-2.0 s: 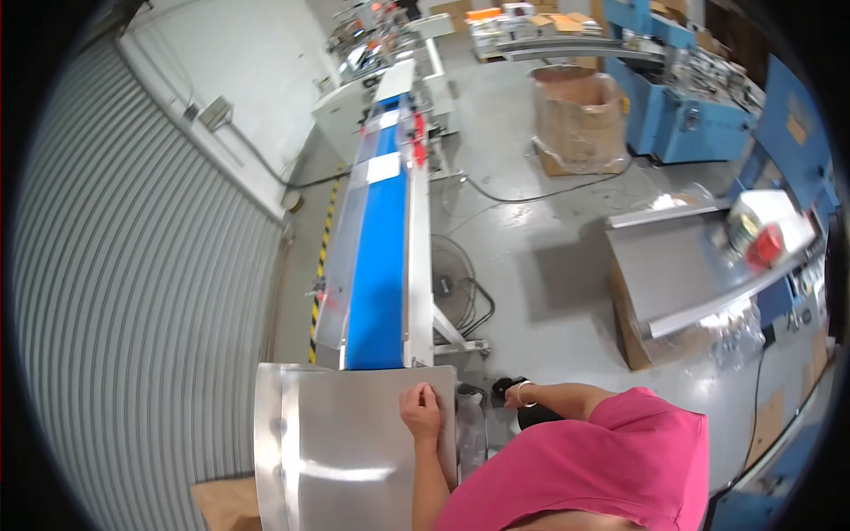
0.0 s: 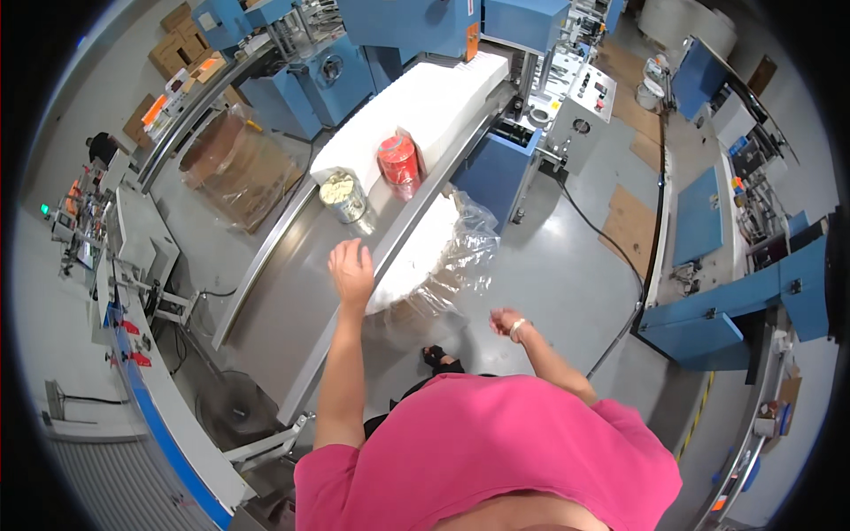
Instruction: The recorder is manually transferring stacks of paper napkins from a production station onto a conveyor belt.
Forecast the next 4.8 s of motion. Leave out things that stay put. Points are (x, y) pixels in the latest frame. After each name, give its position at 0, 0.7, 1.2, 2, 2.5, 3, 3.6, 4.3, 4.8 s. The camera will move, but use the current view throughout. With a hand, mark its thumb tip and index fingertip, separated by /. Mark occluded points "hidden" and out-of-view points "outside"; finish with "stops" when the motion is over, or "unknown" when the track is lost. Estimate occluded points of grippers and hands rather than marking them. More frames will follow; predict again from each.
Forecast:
silver can with pale filling: (345, 199) (345, 199) (345, 199) (345, 199) (339, 198) (337, 204) (342, 221) (368, 224) (368, 224)
long row of white napkins: (379, 122) (379, 122) (379, 122) (379, 122) (376, 133) (381, 134) (374, 141) (379, 134) (379, 148)
left hand: (366, 249)/(363, 242) (369, 255)/(365, 252) (412, 174)/(388, 157) (390, 185)/(378, 174) (330, 177)/(339, 186) (325, 179)/(332, 184) (327, 174)/(336, 188) (345, 173)/(321, 186) (346, 172)/(321, 191)
right hand: (491, 320)/(491, 324) (411, 166)/(412, 155) (434, 160)/(423, 151) (426, 161)/(420, 144) (339, 229)/(324, 210) (335, 237)/(324, 224) (343, 249)/(334, 236) (422, 96)/(418, 93) (419, 75)/(421, 76)

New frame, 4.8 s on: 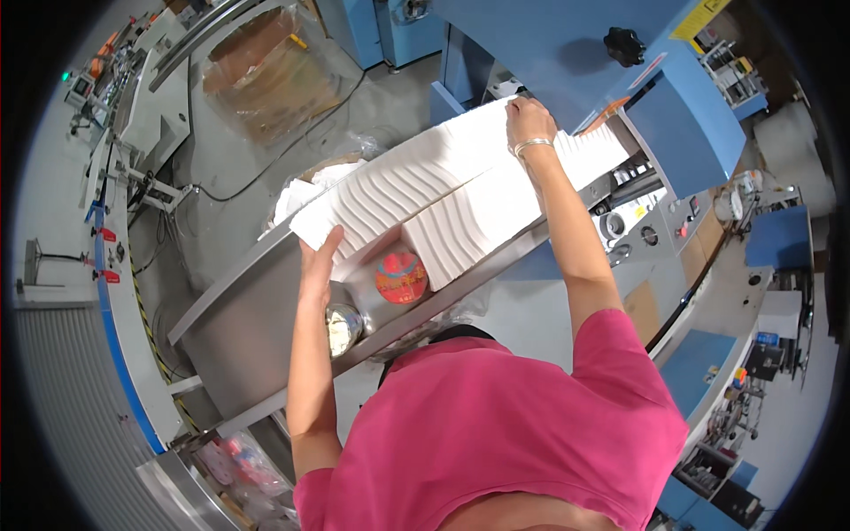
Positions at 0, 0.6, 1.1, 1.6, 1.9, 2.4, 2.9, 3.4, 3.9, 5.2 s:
silver can with pale filling: (341, 327) (341, 327) (341, 327) (341, 327) (341, 327) (341, 327) (335, 321) (399, 188) (475, 141) (430, 175)
long row of white napkins: (409, 177) (408, 179) (405, 178) (376, 189) (289, 264) (275, 279) (286, 269) (277, 269) (277, 280) (274, 302)
left hand: (340, 228)/(312, 218) (340, 228)/(314, 218) (335, 223)/(313, 217) (300, 237)/(286, 226) (223, 304)/(228, 291) (213, 323)/(210, 306) (214, 321)/(210, 306) (206, 323)/(208, 311) (202, 333)/(205, 324) (201, 347)/(205, 332)
right hand: (510, 105)/(512, 105) (514, 103)/(515, 104) (496, 116)/(511, 122) (447, 134)/(464, 132) (336, 200)/(355, 186) (329, 232)/(359, 231) (319, 332)/(338, 295) (382, 203)/(404, 142) (448, 143)/(465, 125) (318, 253)/(345, 243)

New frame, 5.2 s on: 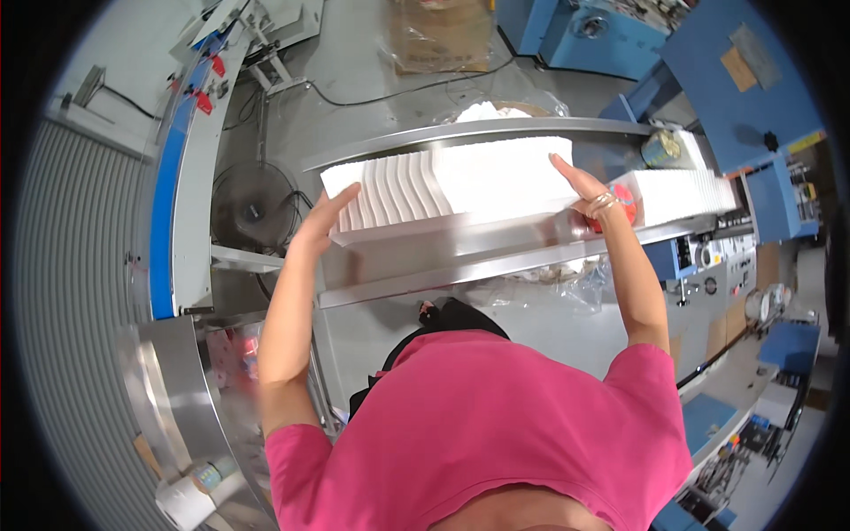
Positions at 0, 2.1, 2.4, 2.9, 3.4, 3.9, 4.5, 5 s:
long row of white napkins: (452, 186) (188, 400) (173, 401) (162, 393) (163, 396) (162, 394) (163, 401) (167, 404)
small white napkin stack: hidden hidden hidden (146, 333) (138, 333) (167, 271) (138, 208) (138, 208)
small white napkin stack: hidden hidden hidden hidden hidden hidden (97, 329) (101, 177)
left hand: (356, 185)/(347, 181) (191, 442)/(206, 450) (170, 425)/(165, 444) (172, 342)/(158, 350) (174, 345)/(164, 342) (171, 352)/(161, 354) (172, 351)/(166, 352) (174, 358)/(166, 358)
right hand: (552, 157)/(546, 168) (171, 356)/(175, 346) (166, 345)/(176, 329) (173, 329)/(172, 327) (169, 329)/(161, 334) (166, 264)/(174, 254) (173, 331)/(169, 334) (162, 274)/(149, 268)

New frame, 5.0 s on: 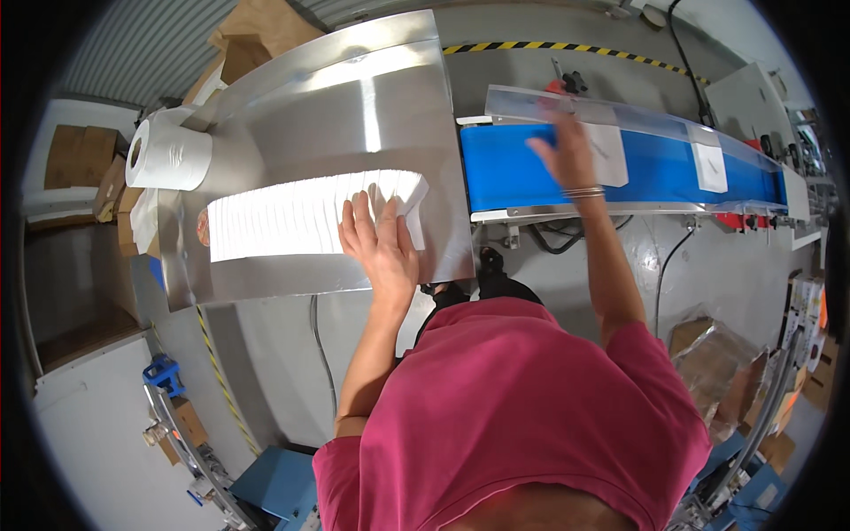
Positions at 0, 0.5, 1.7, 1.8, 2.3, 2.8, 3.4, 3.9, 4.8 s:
long row of white napkins: (312, 216) (307, 220) (295, 221) (296, 215) (294, 218) (287, 221) (288, 218) (286, 219) (279, 221)
small white napkin stack: hidden (481, 175) (713, 172) (713, 172) (713, 172) (713, 172) hidden hidden hidden
small white napkin stack: hidden hidden (389, 210) (400, 206) (534, 153) (627, 156) (627, 156) (627, 156) hidden
small white napkin stack: hidden hidden hidden hidden hidden (355, 228) (577, 154) (725, 176) (725, 176)
small white napkin stack: hidden hidden hidden hidden hidden hidden hidden (404, 201) (668, 161)
left hand: (397, 223)/(394, 203) (390, 225)/(379, 203) (375, 226)/(377, 207) (379, 225)/(381, 206) (367, 225)/(361, 205) (369, 224)/(354, 203) (358, 224)/(354, 205) (352, 222)/(333, 198) (342, 221)/(328, 201)
right hand: (533, 147)/(546, 119) (499, 152)/(512, 157) (450, 185)/(442, 150) (417, 204)/(402, 171) (546, 139)/(569, 125) (424, 190)/(428, 176) (550, 140)/(564, 111) (432, 170)/(439, 163) (446, 161)/(450, 160)

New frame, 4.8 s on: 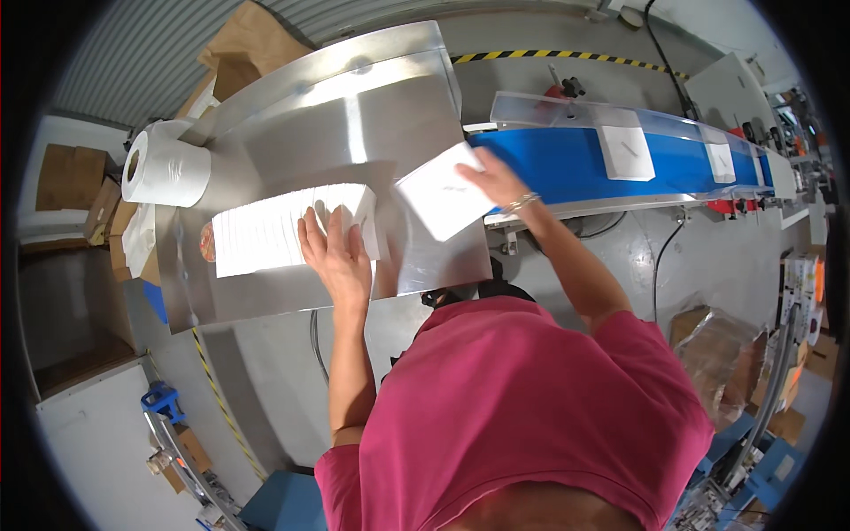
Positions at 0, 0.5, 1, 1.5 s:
small white napkin stack: (448, 191) (587, 155) stops
small white napkin stack: hidden (363, 217) (491, 166) (605, 155)
right hand: (455, 167)/(457, 166) (417, 199)/(408, 171) (505, 147)/(515, 152) (372, 215)/(355, 188)

